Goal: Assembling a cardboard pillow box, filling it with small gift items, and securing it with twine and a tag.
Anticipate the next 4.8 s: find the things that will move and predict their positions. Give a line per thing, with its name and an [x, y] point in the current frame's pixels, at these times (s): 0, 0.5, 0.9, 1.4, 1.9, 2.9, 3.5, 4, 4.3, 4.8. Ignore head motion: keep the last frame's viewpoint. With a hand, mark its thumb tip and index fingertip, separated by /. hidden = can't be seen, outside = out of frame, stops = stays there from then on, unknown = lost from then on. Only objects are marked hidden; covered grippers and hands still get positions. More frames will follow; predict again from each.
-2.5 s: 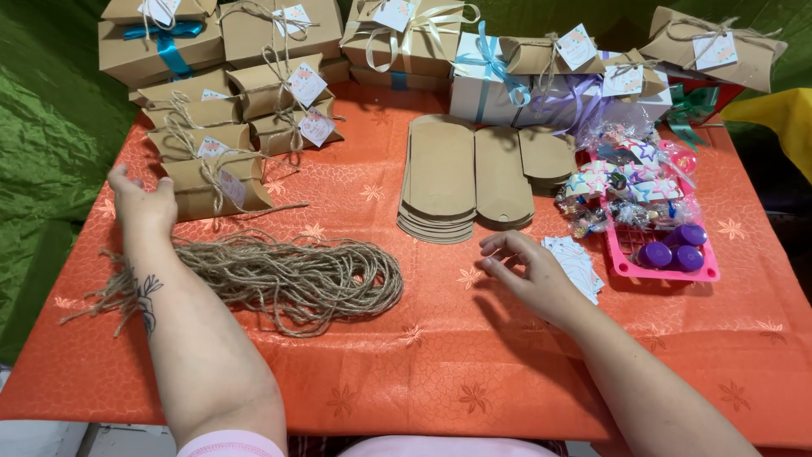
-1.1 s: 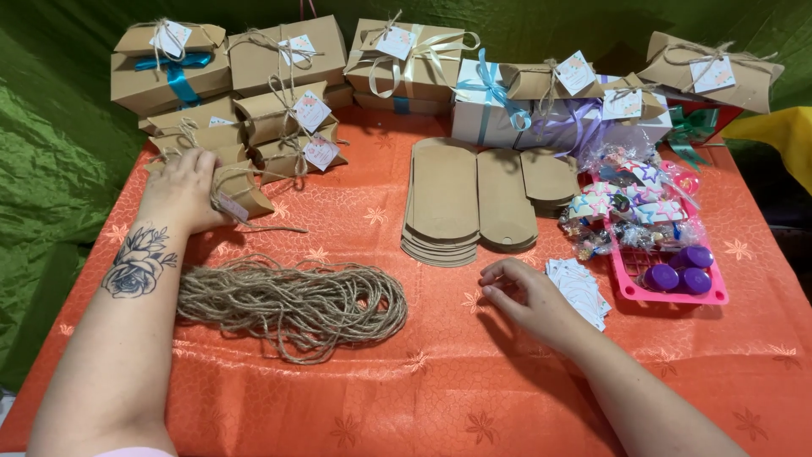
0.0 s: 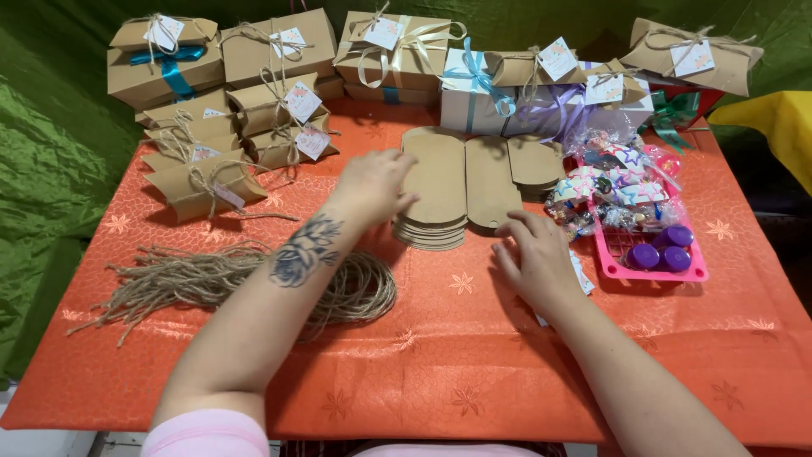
plain kraft pillow box: [434, 175] [436, 174] [449, 163] [481, 224] [449, 233] [440, 238] [460, 265] [470, 275] stops
left hand: [417, 199]/[415, 164] [470, 198]/[438, 146] [466, 189]/[445, 126] [486, 272]/[470, 191] [453, 262]/[449, 202] [470, 296]/[424, 188] [482, 312]/[469, 218] [483, 336]/[484, 230] [486, 320]/[479, 224] [486, 318]/[479, 227]
right hand: [496, 247]/[500, 236] [496, 252]/[498, 224] [494, 243]/[501, 216] [518, 235]/[519, 217] [496, 258]/[500, 241] [466, 260]/[475, 230] [481, 297]/[476, 244] [496, 277]/[486, 231] [492, 302]/[467, 265] [502, 299]/[473, 260]

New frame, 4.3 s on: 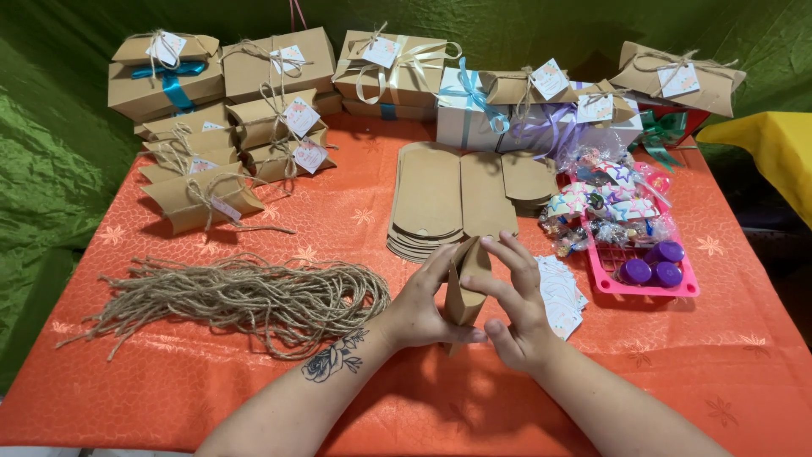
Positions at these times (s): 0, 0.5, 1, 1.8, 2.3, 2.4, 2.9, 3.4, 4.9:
plain kraft pillow box: [466, 287] [467, 289] [468, 291] [467, 292] [480, 282] [474, 285] [481, 290] [491, 290] [500, 341]
left hand: [485, 338]/[478, 241] [485, 336]/[477, 245] [488, 343]/[483, 250] [488, 344]/[478, 248] [472, 301]/[462, 245] [473, 300]/[470, 240] [493, 319]/[483, 250] [489, 317]/[487, 253] [500, 367]/[510, 295]
right hand: [491, 321]/[466, 282] [500, 317]/[471, 278] [498, 307]/[475, 257] [501, 330]/[473, 262] [532, 263]/[516, 258] [531, 261]/[522, 256] [526, 270]/[508, 256] [524, 263]/[527, 251] [477, 281]/[473, 268]

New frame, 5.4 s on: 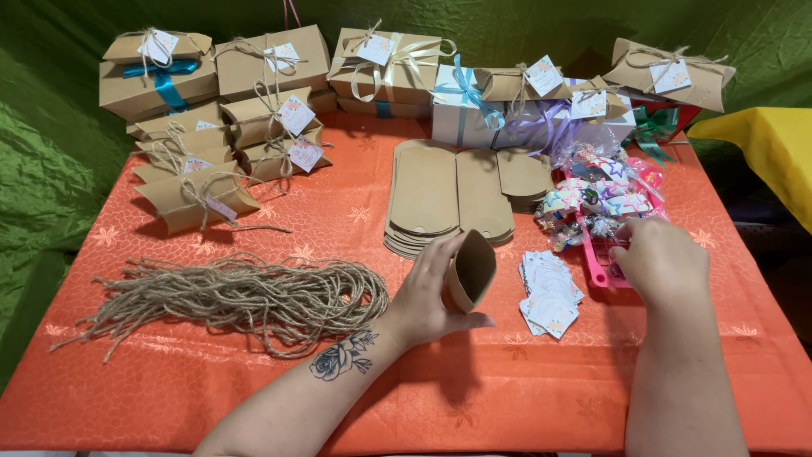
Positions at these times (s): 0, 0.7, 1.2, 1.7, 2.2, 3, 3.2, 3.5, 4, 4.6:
plain kraft pillow box: [466, 273] [462, 263] [456, 275] [465, 259] [468, 275] [466, 278] [465, 272] [454, 250] [466, 280] [467, 275]
small purple-capped bottle: [623, 264] [569, 212] [454, 248] hidden hidden hidden hidden hidden hidden hidden
left hand: [490, 323]/[468, 234] [487, 309]/[458, 230] [487, 309]/[462, 230] [462, 278]/[443, 238] [461, 276]/[466, 247] [440, 269]/[466, 244] [443, 257]/[428, 240] [472, 292]/[456, 246] [454, 265]/[446, 260] [461, 258]/[459, 245]
right hand: [622, 252]/[622, 245] [575, 235]/[568, 192] [466, 258]/[451, 222] [489, 260]/[473, 234] [505, 265]/[484, 236] [501, 268]/[478, 243] [500, 265]/[485, 232] [491, 284]/[485, 240] [490, 271]/[489, 262] [469, 278]/[481, 265]

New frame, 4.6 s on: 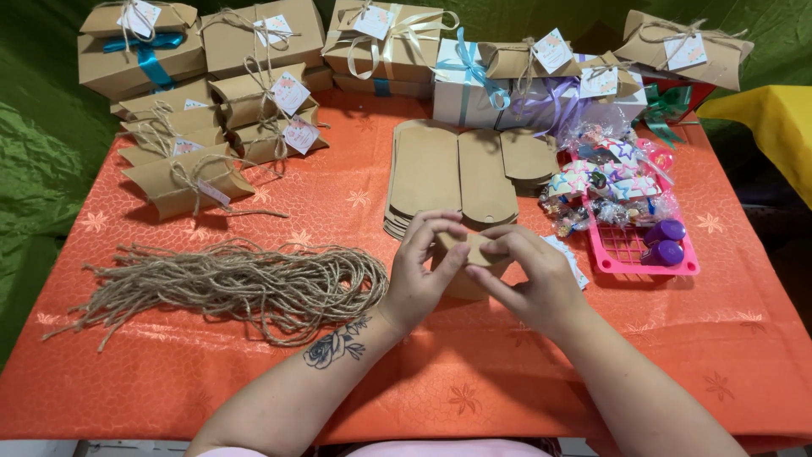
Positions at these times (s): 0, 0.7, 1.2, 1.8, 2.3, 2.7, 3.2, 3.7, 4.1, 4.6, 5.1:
plain kraft pillow box: [471, 263] [457, 284] stops
strand of jute twine: hidden hidden hidden [345, 268] [341, 235] [412, 168] [487, 191] [529, 216] [504, 291] [467, 325] [460, 319]
left hand: [465, 244]/[462, 231] [365, 196]/[356, 138] [340, 199]/[325, 150] [325, 197]/[312, 148] [357, 255]/[362, 189] [348, 208]/[363, 195] [397, 215]/[412, 219] [402, 272]/[415, 264] [483, 307]/[512, 238] [413, 263]/[425, 259] [398, 260]/[395, 260]
right hand: [472, 265]/[486, 251] [483, 268]/[507, 266] [352, 297]/[350, 284] [340, 271]/[338, 275] [344, 232]/[335, 222] [483, 136]/[482, 117] [654, 122]/[663, 109] [690, 155]/[698, 129] [540, 272]/[523, 254] [557, 267]/[547, 265] [508, 255]/[511, 252]

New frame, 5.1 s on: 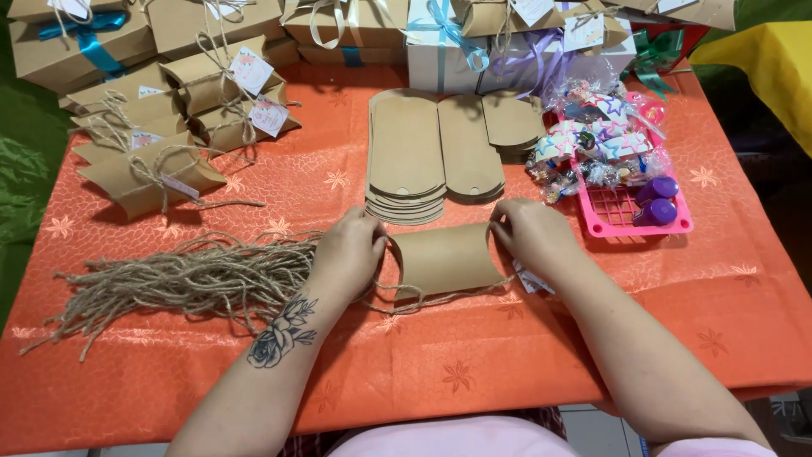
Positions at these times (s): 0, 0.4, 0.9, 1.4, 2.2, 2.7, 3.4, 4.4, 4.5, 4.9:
strand of jute twine: [450, 296] [449, 295] [448, 296] [447, 300] [444, 261] [443, 262] [444, 257] [448, 248] stops
left hand: [382, 241]/[379, 241] [401, 247]/[382, 266] [408, 261]/[391, 272] [406, 252]/[409, 249] [432, 251]/[442, 240] [442, 258]/[444, 242] [438, 265]/[442, 242] [424, 253]/[431, 229] [424, 250]/[429, 228] [404, 233]/[411, 222]
right hand: [496, 226]/[499, 223] [496, 244]/[497, 258] [485, 259]/[495, 261] [487, 252]/[481, 245] [452, 252]/[444, 239] [452, 256]/[445, 248] [450, 256]/[450, 234] [476, 238]/[464, 226] [475, 232]/[467, 228] [481, 229]/[486, 217]

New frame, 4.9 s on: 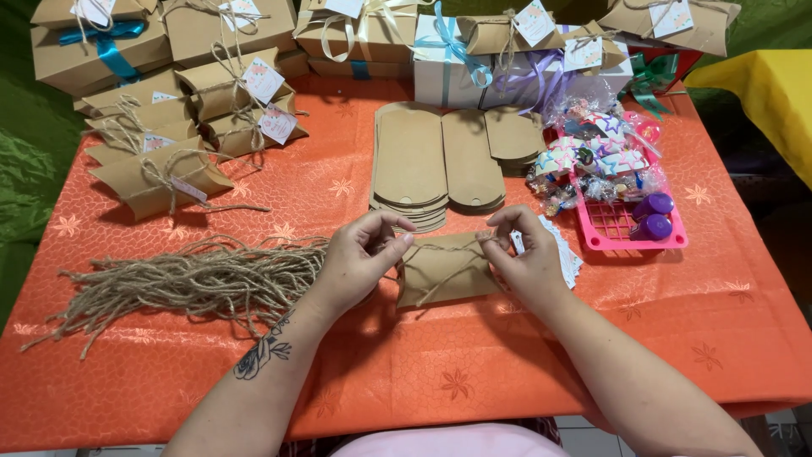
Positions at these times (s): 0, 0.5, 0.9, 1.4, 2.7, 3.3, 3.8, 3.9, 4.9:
strand of jute twine: [447, 250] [448, 245] [450, 250] [446, 260] [451, 249] [464, 254] [452, 251] stops
left hand: [408, 240]/[414, 229] [405, 246]/[407, 237] [397, 257]/[395, 256] [382, 264]/[378, 262] [426, 260]/[438, 234] [439, 265]/[466, 259] [444, 274]/[450, 272] [443, 268]/[444, 263] [442, 267]/[445, 250]
right hand: [482, 238]/[487, 227] [508, 217]/[504, 212] [515, 232]/[514, 227] [540, 245]/[543, 248] [550, 224]/[519, 201] [512, 238]/[475, 212] [546, 220]/[538, 217] [547, 254]/[550, 241] [538, 269]/[550, 248]

